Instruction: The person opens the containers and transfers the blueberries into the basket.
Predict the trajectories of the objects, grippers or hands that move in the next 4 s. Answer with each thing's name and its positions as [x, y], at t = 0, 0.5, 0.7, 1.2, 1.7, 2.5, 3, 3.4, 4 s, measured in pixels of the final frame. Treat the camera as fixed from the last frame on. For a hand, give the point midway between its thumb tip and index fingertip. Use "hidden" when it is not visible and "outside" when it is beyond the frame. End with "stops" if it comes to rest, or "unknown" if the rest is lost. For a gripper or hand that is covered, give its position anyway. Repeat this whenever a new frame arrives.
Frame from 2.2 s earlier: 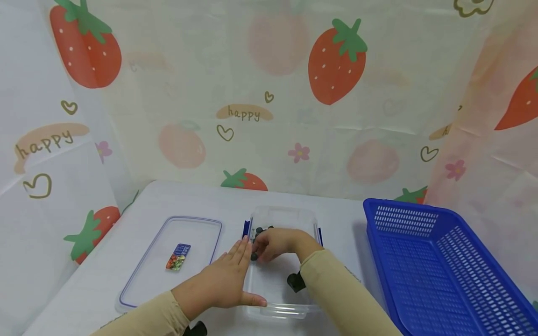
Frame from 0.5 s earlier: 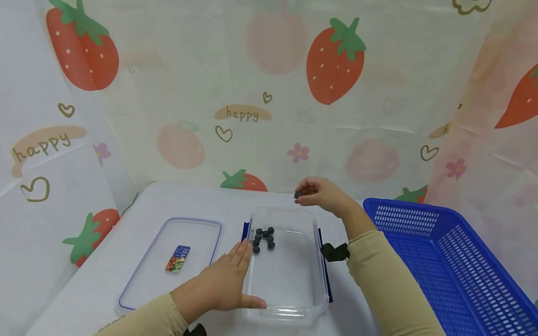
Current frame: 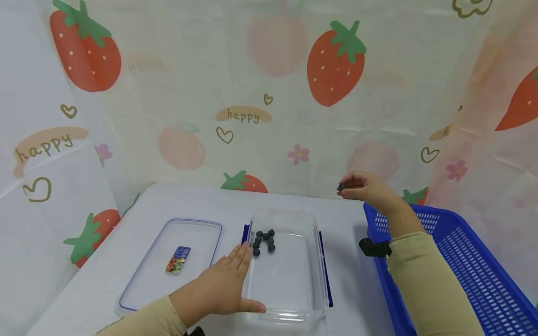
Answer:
dark blueberry: [340, 187] [374, 196] [382, 201] [394, 213] [393, 225] hidden hidden hidden hidden
right hand: [331, 188] [362, 195] [370, 199] [383, 211] [382, 222] [386, 236] [390, 225] [379, 211] [346, 196]

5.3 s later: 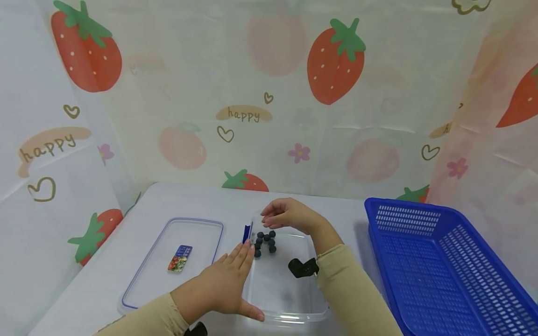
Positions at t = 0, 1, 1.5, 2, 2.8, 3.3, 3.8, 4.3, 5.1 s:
dark blueberry: [257, 253] [257, 253] [257, 255] [256, 241] [257, 229] [264, 212] [301, 194] [351, 188] [407, 215]
right hand: [261, 216] [259, 247] [257, 250] [256, 239] [256, 224] [261, 210] [296, 193] [342, 187] [394, 213]

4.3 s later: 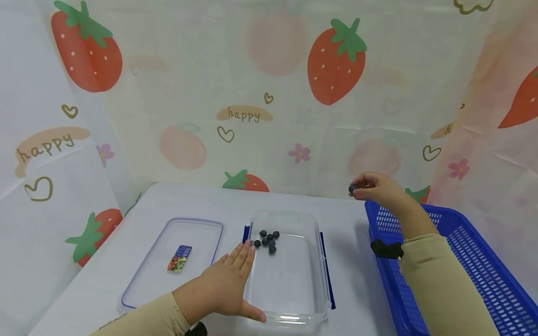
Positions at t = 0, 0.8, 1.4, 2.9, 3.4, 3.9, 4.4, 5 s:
dark blueberry: [351, 189] [408, 216] [425, 236] [388, 234] stops
right hand: [342, 188] [395, 214] [413, 233] [400, 209] [354, 194] [315, 192] [283, 200] [260, 217]

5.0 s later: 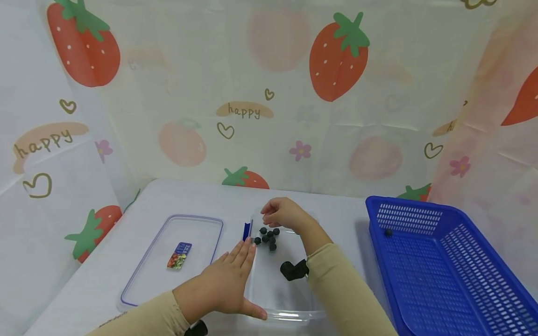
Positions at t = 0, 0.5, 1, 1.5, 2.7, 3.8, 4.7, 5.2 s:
dark blueberry: [257, 241] [257, 241] [257, 241] [257, 242] [259, 217] [317, 189] [396, 217] [399, 244]
right hand: [260, 214] [258, 228] [257, 233] [257, 238] [257, 215] [310, 189] [382, 213] [387, 241]

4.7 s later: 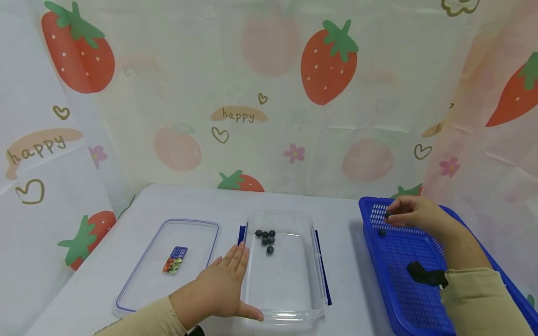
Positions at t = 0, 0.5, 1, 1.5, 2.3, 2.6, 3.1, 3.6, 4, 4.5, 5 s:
dark blueberry: [388, 216] [392, 242] [391, 254] [396, 283] stops
right hand: [375, 213] [380, 240] [381, 250] [381, 246] [357, 205] [325, 202] [283, 211] [261, 225] [263, 233] [267, 242] [264, 250]

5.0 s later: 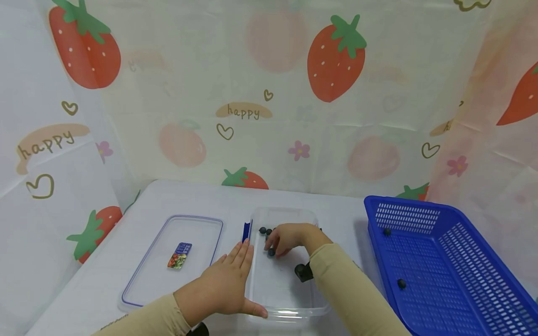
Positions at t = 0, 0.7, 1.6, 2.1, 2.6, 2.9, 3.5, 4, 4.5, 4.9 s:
dark blueberry: [272, 252] [269, 236] [295, 207] [337, 196] [374, 199] [399, 207] [427, 225] [437, 232] [403, 246] [403, 246]
right hand: [268, 247] [268, 232] [288, 206] [326, 196] [362, 199] [386, 207] [412, 223] [422, 229] [429, 230] [429, 225]

